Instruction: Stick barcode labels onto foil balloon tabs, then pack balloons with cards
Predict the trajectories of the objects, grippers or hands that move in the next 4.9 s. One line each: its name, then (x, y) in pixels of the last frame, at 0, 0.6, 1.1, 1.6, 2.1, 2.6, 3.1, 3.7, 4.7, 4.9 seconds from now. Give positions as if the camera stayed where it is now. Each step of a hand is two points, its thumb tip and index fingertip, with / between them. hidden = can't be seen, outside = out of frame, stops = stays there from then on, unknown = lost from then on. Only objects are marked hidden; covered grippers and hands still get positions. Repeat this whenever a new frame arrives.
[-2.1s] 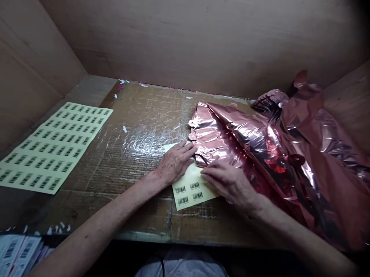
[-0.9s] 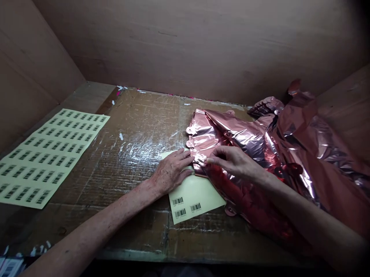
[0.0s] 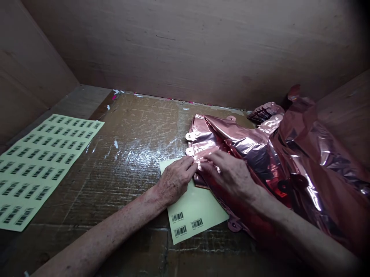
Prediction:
barcode sticker: (197, 224) (197, 224) (197, 224) (197, 224) (197, 224) (197, 224) (198, 225) (201, 160) hidden hidden
left hand: (188, 171)/(197, 168) (200, 165)/(203, 163) (195, 168)/(202, 161) (195, 178)/(199, 163) (194, 179)/(198, 171) (193, 180)/(198, 171) (193, 180)/(198, 172) (192, 178)/(200, 172) (187, 173)/(196, 170) (194, 168)/(196, 167)
right hand: (205, 162)/(206, 160) (207, 164)/(204, 166) (214, 156)/(219, 165) (238, 163)/(233, 158) (204, 223)/(200, 222) (202, 218)/(202, 220) (202, 218)/(206, 224) (204, 160)/(207, 160) (201, 168)/(202, 165) (201, 169)/(199, 171)

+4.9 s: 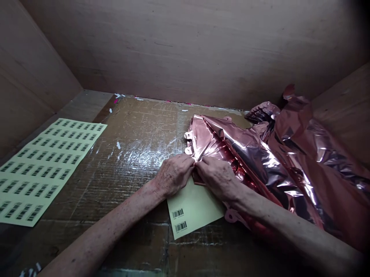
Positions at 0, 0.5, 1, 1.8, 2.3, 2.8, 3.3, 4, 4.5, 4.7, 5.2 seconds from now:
barcode sticker: (178, 213) (178, 213) (178, 213) (178, 213) (179, 213) (201, 172) (198, 158) hidden hidden hidden hidden
left hand: (193, 166)/(195, 165) (200, 168)/(203, 164) (185, 177)/(191, 169) (184, 180)/(189, 170) (184, 180)/(189, 170) (187, 178)/(191, 171) (191, 168)/(195, 168) (189, 167)/(196, 166) (191, 160)/(194, 163) (191, 155)/(195, 155) (196, 164)/(199, 162)
right hand: (199, 167)/(198, 169) (210, 153)/(212, 160) (193, 204)/(190, 200) (183, 205)/(186, 208) (182, 208)/(184, 210) (204, 171)/(209, 178) (201, 155)/(205, 160) (202, 169)/(198, 168) unknown

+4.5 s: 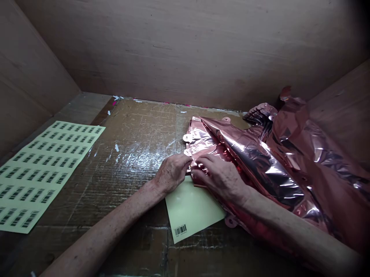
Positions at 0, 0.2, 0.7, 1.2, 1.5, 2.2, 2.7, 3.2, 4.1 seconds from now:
barcode sticker: (180, 229) (180, 229) (180, 229) (180, 229) (180, 229) (180, 229) (185, 228) (199, 163) hidden
left hand: (190, 162)/(193, 165) (190, 157)/(194, 157) (195, 166)/(198, 164) (190, 185)/(192, 169) (190, 187)/(192, 169) (190, 187)/(192, 171) (189, 188)/(191, 171) (194, 176)/(196, 173) (188, 170)/(195, 166)

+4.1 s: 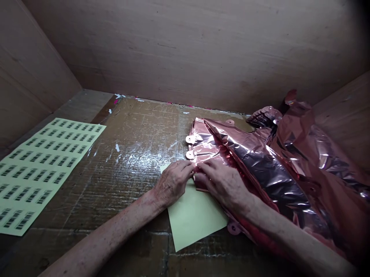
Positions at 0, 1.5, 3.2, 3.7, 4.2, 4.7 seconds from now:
full yellow barcode label sheet: (40, 168) (40, 168) (107, 237) (121, 246) (122, 240) (124, 236)
rose gold foil balloon: (254, 186) (285, 175) hidden hidden hidden hidden
left hand: (190, 173)/(197, 169) (197, 170)/(200, 167) (144, 258)/(146, 240) (172, 268)/(176, 229) (170, 259)/(174, 223) (134, 187)/(113, 180)
right hand: (200, 169)/(199, 166) (257, 128)/(263, 136) outside (206, 259)/(195, 252) (206, 255)/(196, 247) (210, 260)/(202, 255)

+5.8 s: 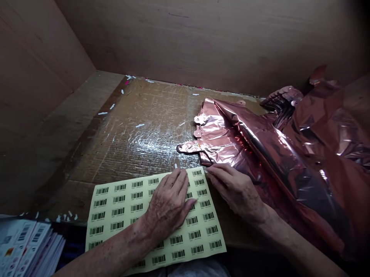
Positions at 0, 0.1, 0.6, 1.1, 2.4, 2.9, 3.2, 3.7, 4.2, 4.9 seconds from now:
full yellow barcode label sheet: (155, 219) (155, 219) (152, 209) (147, 187) stops
barcode sticker: (197, 173) (197, 173) (197, 170) (192, 161) (192, 161) (192, 161) (192, 161) (192, 161) (207, 143) (204, 140)
barcode sticker: (199, 182) (198, 182) (197, 174) (190, 159) stops
left hand: (195, 198)/(190, 178) (194, 197)/(190, 178) (191, 192)/(192, 174) (188, 184)/(188, 166) (186, 181)/(187, 164) unknown
right hand: (212, 176)/(205, 171) (209, 172)/(203, 170) (210, 167)/(206, 161) (201, 160)/(198, 158) (196, 157)/(196, 160) (195, 159)/(196, 160) (194, 159)/(195, 160) (196, 158)/(197, 159) (210, 145)/(211, 147) (208, 139)/(207, 137)

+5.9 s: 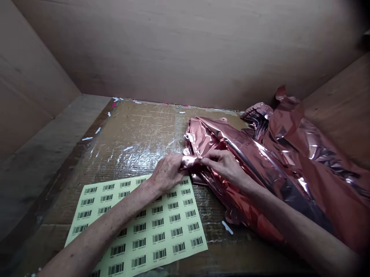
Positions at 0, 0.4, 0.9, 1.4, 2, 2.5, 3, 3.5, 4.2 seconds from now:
barcode sticker: (184, 182) (184, 182) (184, 182) (184, 182) (184, 182) (180, 184) (191, 162) (194, 156) hidden
rose gold foil balloon: (251, 182) (256, 183) (262, 179) hidden hidden hidden hidden hidden hidden
left hand: (188, 167)/(190, 164) (196, 174)/(199, 159) (192, 157)/(195, 155) (179, 195)/(179, 166) (177, 197)/(179, 169) (179, 198)/(178, 166) (187, 183)/(187, 161) (191, 170)/(195, 165) (192, 166)/(192, 168)
right hand: (199, 159)/(204, 168) (209, 153)/(219, 162) (229, 145)/(232, 154) (199, 182)/(195, 178) (189, 180)/(188, 182) (189, 177)/(191, 181) (198, 158)/(205, 164) (197, 156)/(205, 163) (197, 164)/(199, 171)

